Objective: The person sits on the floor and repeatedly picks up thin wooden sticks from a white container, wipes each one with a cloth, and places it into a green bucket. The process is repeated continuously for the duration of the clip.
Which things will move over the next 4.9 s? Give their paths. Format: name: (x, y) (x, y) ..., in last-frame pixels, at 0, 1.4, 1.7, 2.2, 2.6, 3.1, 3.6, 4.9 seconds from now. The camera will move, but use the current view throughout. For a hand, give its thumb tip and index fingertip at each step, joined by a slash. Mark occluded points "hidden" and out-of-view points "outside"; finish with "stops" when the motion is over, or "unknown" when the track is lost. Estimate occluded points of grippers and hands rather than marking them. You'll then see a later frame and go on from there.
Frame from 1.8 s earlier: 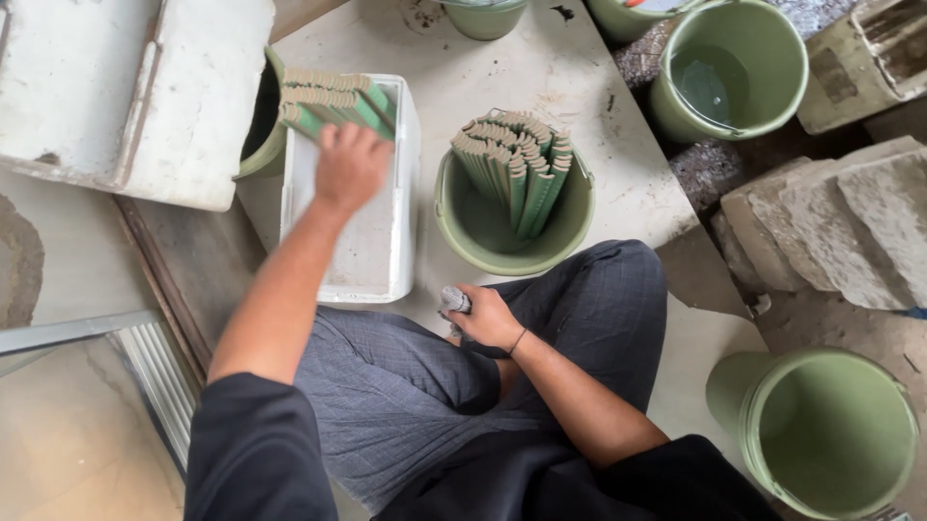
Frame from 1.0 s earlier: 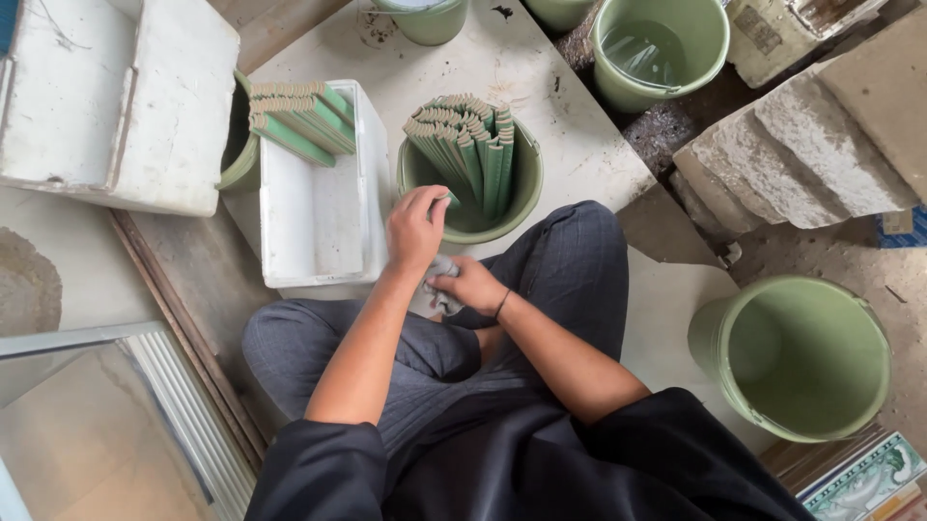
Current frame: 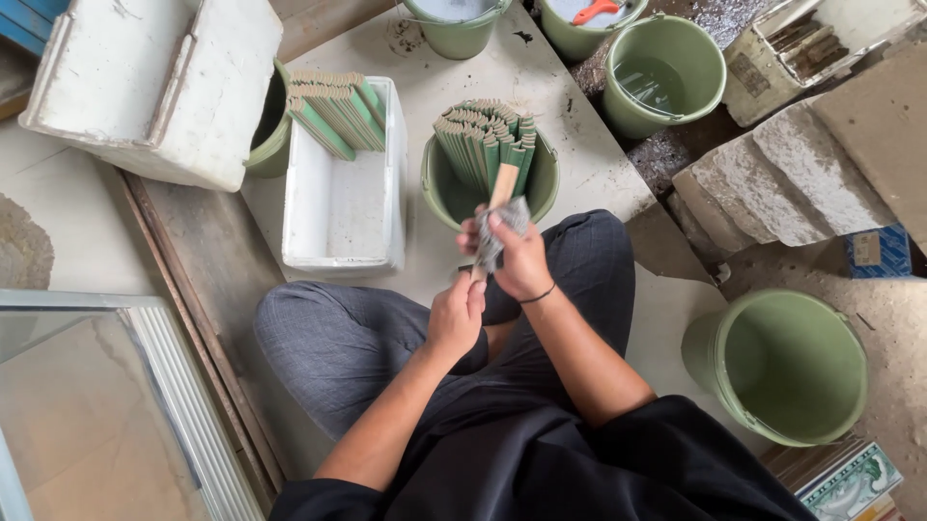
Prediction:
grey cloth: (500, 233) (505, 218) (492, 237) (460, 293) (496, 252) (505, 236) (547, 179) (466, 266)
green and tan wooden stick: (494, 221) (493, 223) (480, 210) (383, 247) (489, 303) (489, 274) (507, 247) (332, 138)
left hand: (481, 282)/(477, 298) (484, 282)/(489, 291) (460, 264)/(453, 260) (341, 231)/(375, 225) (504, 336)/(520, 323) (471, 305)/(489, 309) (477, 295)/(477, 272) (335, 149)/(334, 154)
right hand: (492, 212)/(481, 205) (493, 212)/(476, 190) (463, 241)/(461, 240) (429, 302)/(432, 305) (484, 252)/(451, 260) (483, 236)/(479, 220) (569, 149)/(553, 138) (448, 260)/(448, 262)

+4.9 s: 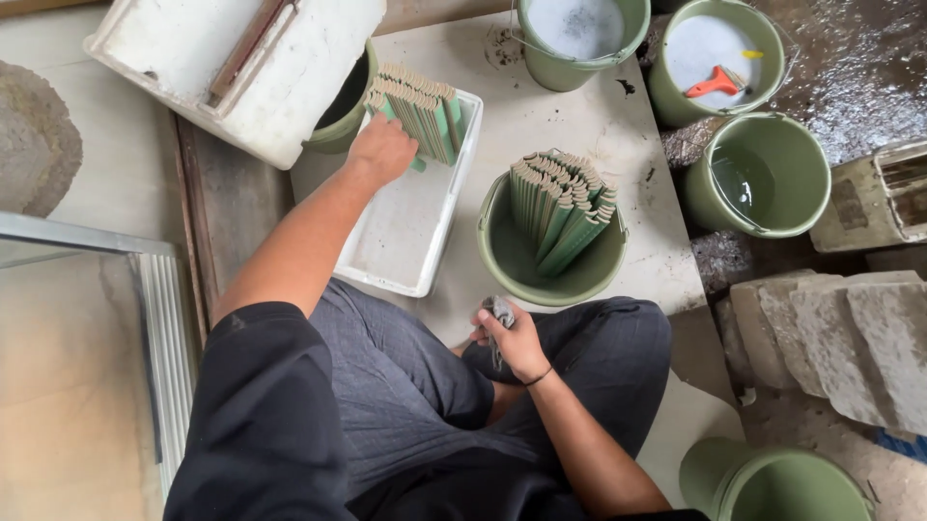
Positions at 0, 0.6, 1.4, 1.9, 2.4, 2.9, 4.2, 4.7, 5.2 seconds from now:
grey cloth: (497, 318) (492, 322) (495, 309) (526, 326) (521, 345) (564, 347) (614, 298) (563, 298) (535, 282)
green and tan wooden stick: hidden hidden hidden hidden hidden hidden hidden (549, 268) (551, 303)
left hand: (399, 149)/(397, 152) (394, 133)/(386, 137) (478, 262)/(473, 241) (511, 337)/(508, 322) (514, 349)/(508, 323) (507, 306)/(541, 290) (573, 260)/(591, 219) (544, 279)/(542, 276) (503, 360)/(519, 346)
right hand: (481, 308)/(480, 307) (475, 313)/(473, 311) (505, 285)/(481, 288) (520, 325)/(533, 279) (547, 335)/(548, 330) (552, 345)/(558, 336) (622, 290)/(621, 294) (581, 289)/(575, 288) (554, 283)/(551, 271)

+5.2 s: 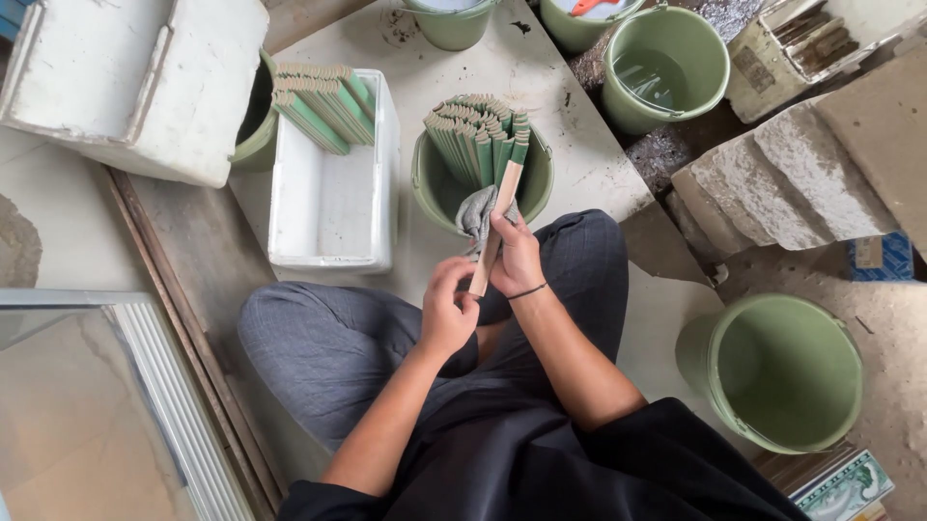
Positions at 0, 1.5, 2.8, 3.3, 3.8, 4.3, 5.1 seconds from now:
grey cloth: (479, 217) (491, 226) (465, 234) (467, 255) (484, 238) (451, 267) (430, 256)
green and tan wooden stick: (495, 229) (480, 263) (460, 180) (389, 198) (417, 204) (391, 196) (312, 125)
left hand: (465, 291)/(474, 272) (465, 313)/(462, 330) (433, 217)/(430, 210) (353, 167)/(389, 181) (424, 211)/(437, 214) (389, 209)/(395, 198) (328, 137)/(314, 130)
right hand: (495, 212)/(491, 204) (495, 199)/(493, 203) (462, 214)/(468, 228) (460, 231)/(462, 246) (479, 226)/(477, 214) (461, 234)/(440, 239) (421, 241)/(420, 254)

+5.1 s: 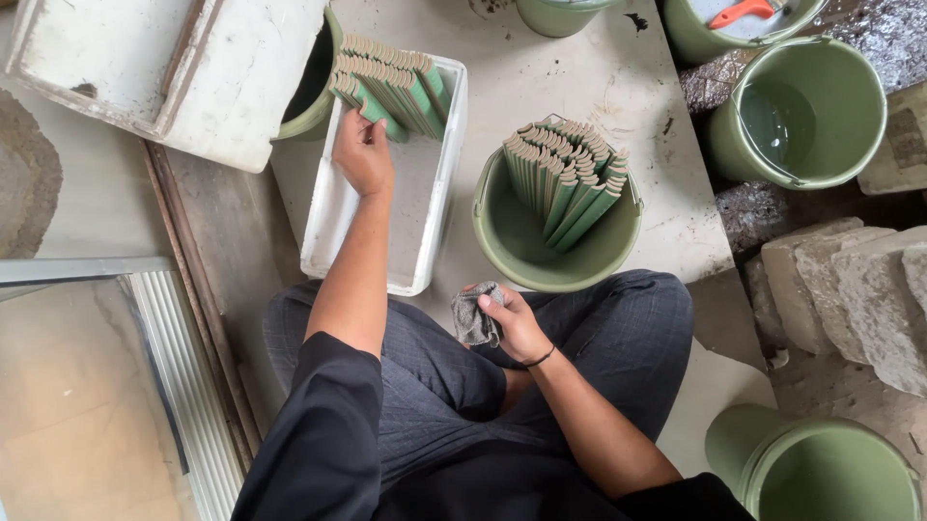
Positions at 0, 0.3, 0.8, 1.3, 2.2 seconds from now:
grey cloth: (477, 314) (478, 313) (480, 313) (494, 319) (554, 277)
green and tan wooden stick: hidden hidden hidden (540, 206) (561, 316)
left hand: (383, 122)/(369, 114) (384, 115)/(359, 116) (508, 180)/(511, 163) (544, 221)/(545, 199) (548, 396)/(554, 405)
right hand: (470, 296)/(466, 307) (475, 296)/(462, 293) (476, 290)/(471, 298) (485, 293)/(487, 300) (588, 274)/(565, 256)

